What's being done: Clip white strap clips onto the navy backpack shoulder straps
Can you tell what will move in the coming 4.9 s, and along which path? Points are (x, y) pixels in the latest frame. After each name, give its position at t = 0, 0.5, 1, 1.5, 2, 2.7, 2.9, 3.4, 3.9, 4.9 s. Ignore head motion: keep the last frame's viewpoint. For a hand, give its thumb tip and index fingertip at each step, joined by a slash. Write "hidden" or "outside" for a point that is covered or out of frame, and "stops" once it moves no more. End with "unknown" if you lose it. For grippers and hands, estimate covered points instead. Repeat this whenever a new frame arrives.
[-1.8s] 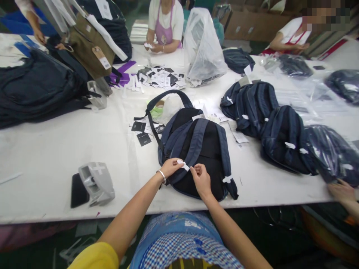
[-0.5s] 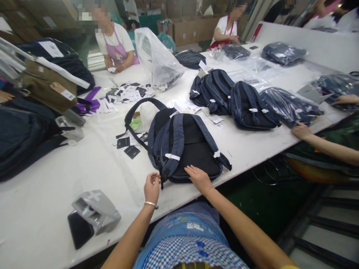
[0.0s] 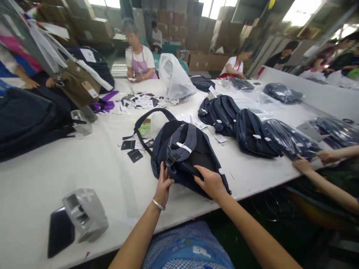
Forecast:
navy backpack with black back panel: (192, 157) (193, 170) (202, 184) (202, 190) (204, 193) (200, 192) (200, 192) (202, 185) (207, 181) (212, 184)
white strap clip: (184, 147) (187, 157) (192, 163) (187, 168) (185, 170) (182, 179) stops
left hand: (174, 180)/(166, 162) (183, 183)/(175, 171) (191, 188)/(181, 178) (186, 191)/(181, 186) (182, 189)/(181, 187) (176, 198)/(170, 188) (170, 195)/(170, 189) (216, 212)/(219, 202) (222, 195)/(221, 186) (229, 191)/(228, 181)
right hand: (196, 175)/(194, 166) (188, 182)/(186, 168) (195, 190)/(195, 181) (193, 194)/(191, 186) (191, 198)/(189, 188) (194, 205)/(186, 205) (192, 209)/(185, 207) (204, 230)/(198, 227) (233, 202)/(234, 190) (236, 192)/(231, 188)

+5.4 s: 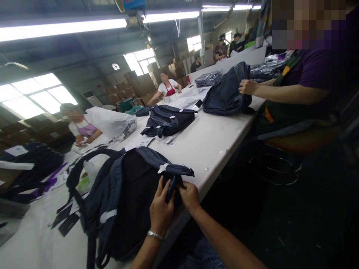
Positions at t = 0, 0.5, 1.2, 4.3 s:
navy backpack with black back panel: (135, 198) (133, 198) (147, 188) (178, 112)
navy backpack with black back panel: (96, 187) (96, 187) (96, 187) (126, 181)
left hand: (172, 193)/(170, 180) (177, 187)/(178, 174) (148, 206)/(149, 192) (111, 167)/(112, 165)
right hand: (177, 182)/(175, 188) (183, 182)/(180, 184) (185, 180)/(181, 172) (165, 138)/(168, 141)

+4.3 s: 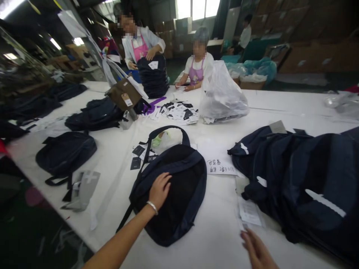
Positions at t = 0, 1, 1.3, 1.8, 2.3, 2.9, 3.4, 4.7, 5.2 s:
navy backpack with black back panel: (170, 193) (163, 206) (98, 256) outside (162, 254) (180, 228) (176, 234) (172, 212) (172, 210)
left hand: (168, 183)/(172, 176) (151, 222)/(153, 212) (142, 231)/(155, 223) (191, 246)/(189, 228) (199, 234)/(191, 229) (195, 234)/(188, 227) (201, 231)/(200, 222) (196, 231)/(195, 223) (191, 234)/(195, 235)
right hand: (248, 238)/(247, 230) (155, 244)/(163, 231) (142, 249)/(156, 224) (172, 215)/(181, 205) (189, 194)/(196, 187) (180, 182)/(185, 179) (184, 192)/(186, 186) outside/(200, 256) (197, 264)/(197, 256)

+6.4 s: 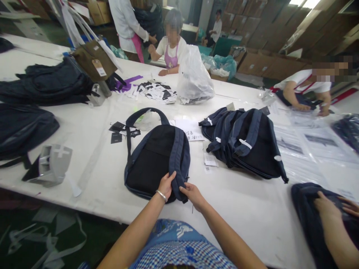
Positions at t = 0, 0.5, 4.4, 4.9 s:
navy backpack with black back panel: (158, 163) (158, 161) (153, 154) (153, 154)

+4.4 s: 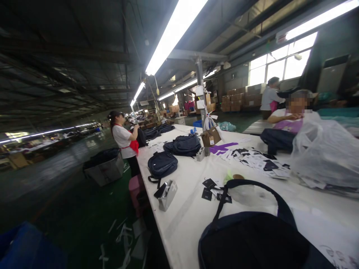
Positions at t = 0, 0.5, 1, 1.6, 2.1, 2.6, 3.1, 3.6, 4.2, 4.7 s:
navy backpack with black back panel: (258, 247) (258, 247) outside outside outside outside outside outside stops

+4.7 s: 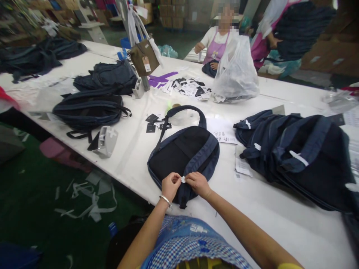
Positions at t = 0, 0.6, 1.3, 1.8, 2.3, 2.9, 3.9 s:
right hand: (188, 180)/(184, 183) (192, 177)/(189, 175) (188, 182)/(188, 181) (189, 183)/(190, 183) (190, 177)/(189, 182) (191, 176)/(189, 175) (191, 181)/(192, 184)

